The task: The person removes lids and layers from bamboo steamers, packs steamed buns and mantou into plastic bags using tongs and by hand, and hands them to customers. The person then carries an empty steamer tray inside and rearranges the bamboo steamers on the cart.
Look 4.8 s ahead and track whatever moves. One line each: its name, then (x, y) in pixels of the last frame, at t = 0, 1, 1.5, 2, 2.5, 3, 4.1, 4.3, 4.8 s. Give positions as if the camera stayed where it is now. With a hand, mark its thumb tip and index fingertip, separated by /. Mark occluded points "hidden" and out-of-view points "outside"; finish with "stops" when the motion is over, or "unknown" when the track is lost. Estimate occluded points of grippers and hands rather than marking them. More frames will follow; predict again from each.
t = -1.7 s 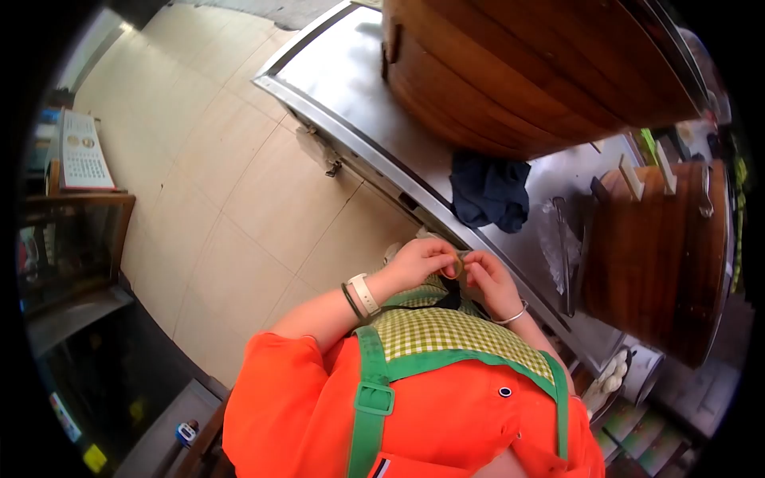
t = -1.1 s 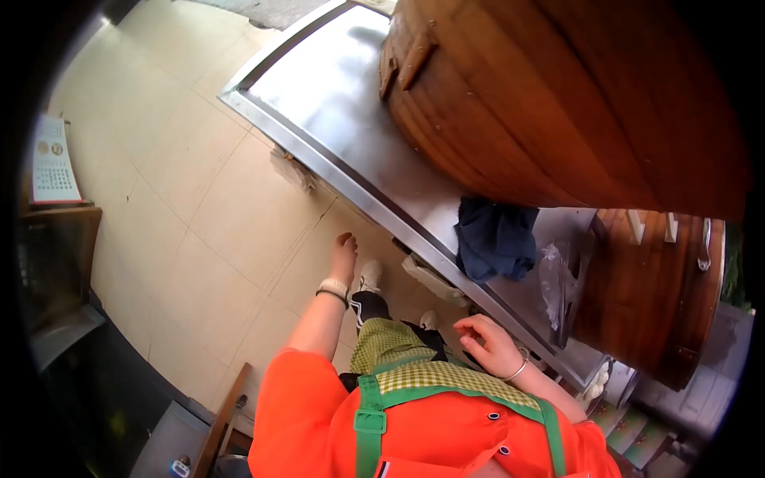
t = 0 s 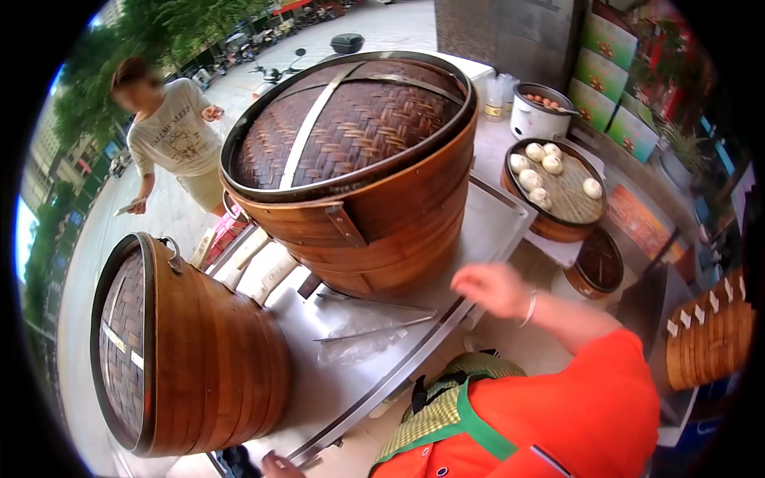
bamboo steamer tier with woven lid: (349, 146) (128, 266) (105, 354) (119, 271) stops
metal tongs: (374, 330) (374, 330) (374, 330) (362, 332) (521, 191) (560, 205) (578, 201) (586, 202) (561, 175)
white steamed bun: (540, 198) (540, 198) (540, 198) (540, 198) (540, 198) (540, 198) (561, 194) (571, 193) (562, 182)
left hand: (280, 454)/(275, 452) (51, 351)/(63, 347) unknown
right hand: (461, 288)/(458, 283) (188, 105)/(195, 111) (104, 243)/(120, 232) (406, 325)/(392, 304) (524, 240)/(544, 216) (574, 223)/(584, 217) (594, 219)/(600, 206) (597, 220)/(604, 211) (569, 196)/(579, 192)

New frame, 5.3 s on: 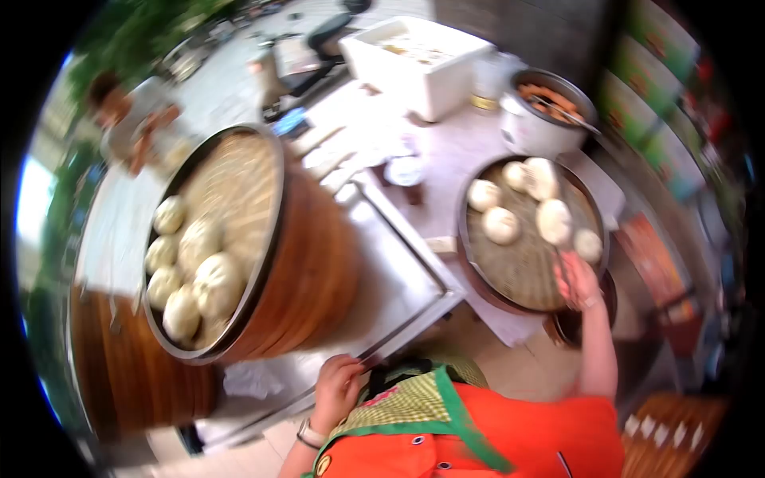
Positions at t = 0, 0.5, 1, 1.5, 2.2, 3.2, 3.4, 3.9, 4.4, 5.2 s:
metal tongs: (558, 227) (175, 183) (188, 129) (566, 212) (582, 206) (551, 195) (568, 197) (228, 170) (177, 193) (152, 287)
white steamed bun: (553, 221) (229, 150) (214, 167) stops
white steamed bun: (540, 179) (193, 161) (191, 180) stops
white steamed bun: (547, 178) (547, 178) (547, 178) (547, 178) (558, 189) (539, 195) (556, 190) (276, 141) (259, 185) (259, 185)
white steamed bun: (516, 176) (516, 176) (516, 176) (516, 176) (516, 176) (528, 168) (546, 159) (238, 117) (239, 162) (239, 162)
white steamed bun: (200, 245) (200, 245) (200, 245) (200, 245) (200, 245) (200, 245) (200, 245) (200, 245) (200, 245) (176, 254)
left hand: (356, 376)/(359, 369) (303, 407)/(300, 402) (279, 404)/(277, 401) (351, 369)/(356, 366) (392, 360)/(397, 354) (393, 366)/(398, 360) (389, 366)/(394, 360) (336, 396)/(335, 391) (291, 412)/(290, 408) (281, 413)/(278, 409)
right hand: (572, 251)/(556, 255) (232, 165)/(254, 144) (246, 127)/(254, 85) (570, 238)/(588, 234) (589, 232)/(589, 245) (551, 207)/(545, 218) (573, 208)/(557, 217) (290, 163)/(316, 190) (232, 201)/(265, 158) (196, 310)/(211, 256)

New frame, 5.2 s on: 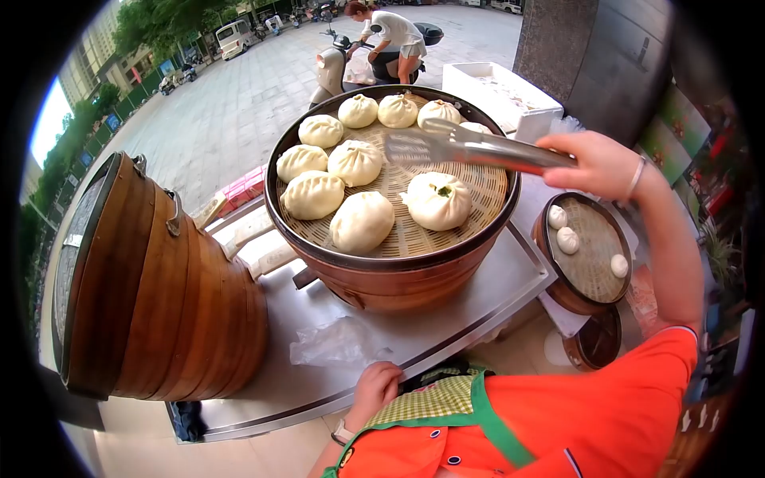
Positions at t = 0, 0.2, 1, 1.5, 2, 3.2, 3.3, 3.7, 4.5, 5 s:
metal tongs: (478, 147) (504, 198) (633, 273) (636, 269) (621, 271) (531, 172) (521, 180) (575, 142) (576, 228) (603, 189)
white steamed bun: (619, 265) (619, 265) (619, 265) (619, 265) (611, 260) (478, 184) (463, 192) (469, 188) stops
white steamed bun: (557, 216) (557, 216) (557, 216) (557, 216) (557, 216) (557, 216) (557, 216) (557, 216) (565, 208) (574, 154)
white steamed bun: (568, 240) (568, 240) (568, 240) (568, 240) (568, 240) (568, 240) (568, 240) (568, 240) (572, 231) (592, 192)
steamed bun with green-flecked top: (438, 200) (438, 200) (438, 200) (438, 200) (438, 200) (437, 205) (420, 214) stops
left hand: (397, 379)/(399, 371) (395, 379)/(398, 371) (437, 362)/(443, 358) (509, 334)/(517, 328) (522, 329)/(531, 323) (428, 375)/(431, 369) (427, 374)/(429, 368) (428, 366)/(432, 361) (504, 324)/(510, 316) (510, 324)/(513, 316)
right hand: (547, 180)/(542, 155) (571, 223)/(563, 188) (630, 298)/(642, 296) (635, 286)/(638, 291) (626, 293)/(634, 288) (583, 183)/(576, 153) (578, 190)/(573, 161) (616, 190)/(616, 159) (584, 250)/(587, 249) (623, 214)/(602, 214)

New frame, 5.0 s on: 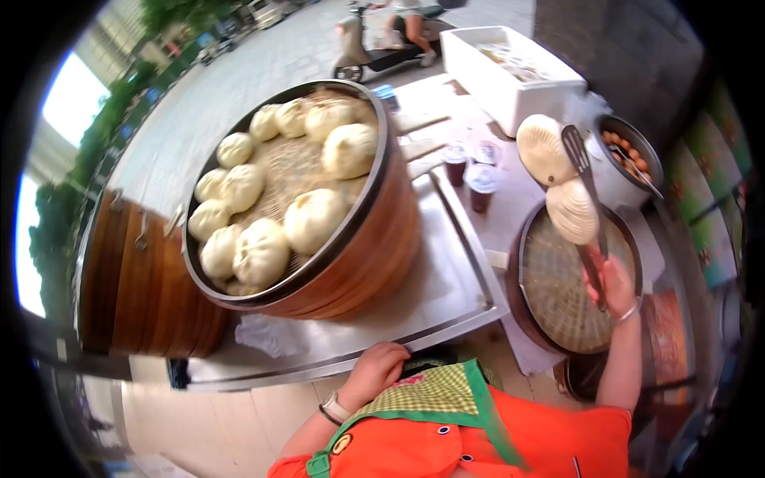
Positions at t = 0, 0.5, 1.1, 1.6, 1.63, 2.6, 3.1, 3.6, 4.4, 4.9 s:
metal tongs: (588, 209) (335, 141) (333, 41) (164, 114) (152, 123) (556, 78) hidden hidden (509, 12) (145, 92)
bamboo steamer tier full of buns: (290, 195) (290, 195) (290, 195) (290, 195) (290, 195) (289, 193) (268, 172) (237, 174) (280, 181) (280, 181)
white steamed bun: (317, 220) (317, 220) (317, 220) (317, 220) (317, 220) (317, 220) (295, 140) (266, 156) (405, 189) hidden
white steamed bun: (545, 149) (255, 153) (242, 162) (242, 162) (242, 162) (242, 162) (242, 162) (242, 162) (242, 162) hidden
white steamed bun: (573, 210) (288, 160) (294, 172) (294, 172) (294, 172) (294, 172) (257, 108) (219, 115) (228, 198) hidden
white steamed bun: (243, 188) (243, 188) (243, 188) (243, 188) (243, 188) (243, 188) (191, 148) (158, 163) (200, 210) hidden
steamed bun with green-flecked top: (261, 252) (261, 252) (261, 252) (261, 252) (261, 252) (261, 252) (210, 203) (189, 229) (246, 261) hidden
left hand: (400, 364)/(405, 356) (334, 383)/(336, 377) (117, 453)/(125, 461) (86, 413)/(85, 408) (83, 399)/(79, 389) (197, 246)/(189, 227) (173, 222)/(174, 214) (123, 225)/(133, 218) (165, 269)/(158, 253) (74, 342)/(78, 343)
right hand: (610, 258)/(584, 246) (295, 185)/(330, 164) (200, 182)/(254, 132) (76, 252)/(83, 230) (76, 254)/(86, 230) (473, 113)/(492, 118) (426, 24)/(430, 30) outside (429, 45)/(441, 44) (75, 222)/(93, 202)

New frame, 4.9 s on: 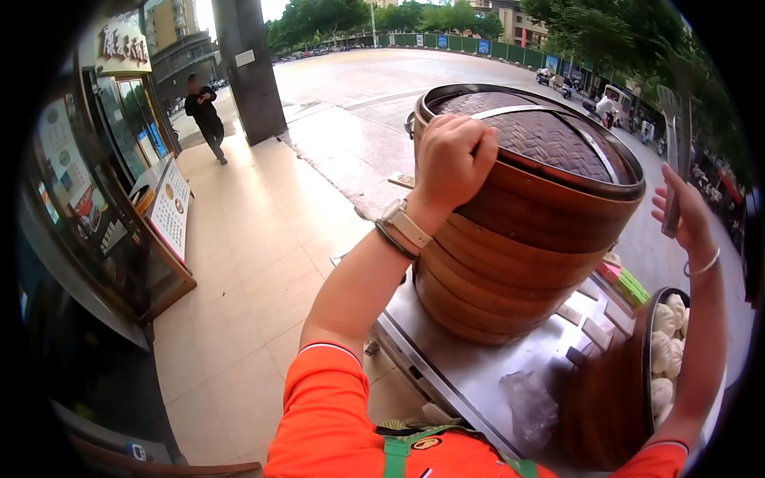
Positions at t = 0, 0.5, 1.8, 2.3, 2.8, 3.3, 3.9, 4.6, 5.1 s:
metal tongs: (675, 155) (651, 341) (624, 458) (624, 458) (624, 458) (624, 458) hidden hidden hidden
shallow slatted steamer tray: outside outside hidden hidden hidden hidden outside (220, 305) (199, 224)
round woven steamer liner: outside outside outside hidden hidden hidden outside (196, 292) (187, 214)
right hand: (665, 164)/(663, 179) (605, 346)/(604, 336) unknown

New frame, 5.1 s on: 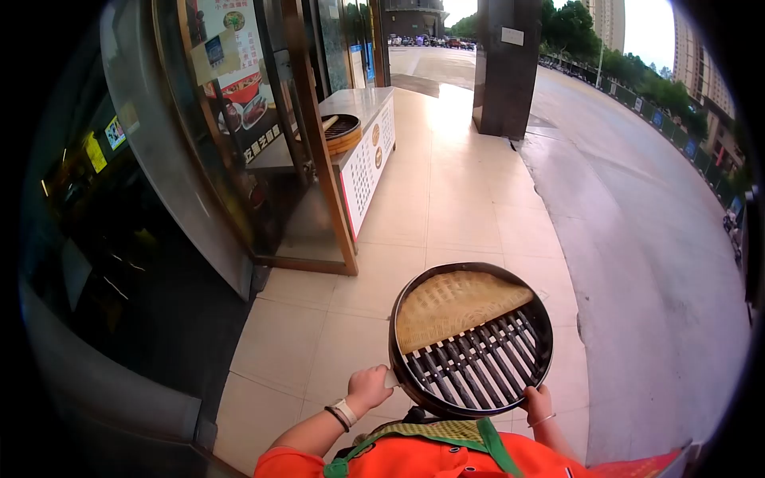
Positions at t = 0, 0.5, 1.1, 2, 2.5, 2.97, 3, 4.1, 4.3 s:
shallow slatted steamer tray: (471, 341) (426, 158) (351, 113) (323, 119) hidden hidden hidden hidden hidden
round woven steamer liner: (457, 305) (408, 136) (337, 105) (311, 115) hidden hidden hidden hidden hidden
left hand: (388, 386)/(385, 374) (385, 200)/(381, 192) (339, 140)/(334, 136) (351, 159)/(347, 158) (412, 249)/(417, 253) (429, 377)/(430, 384) (438, 385)/(439, 393) unknown
right hand: (526, 389)/(525, 384) (479, 184)/(478, 184) (390, 114)/(388, 115) (362, 154)/(358, 159) (371, 222)/(370, 234) (358, 363)/(356, 375) (358, 377)/(356, 389) unknown

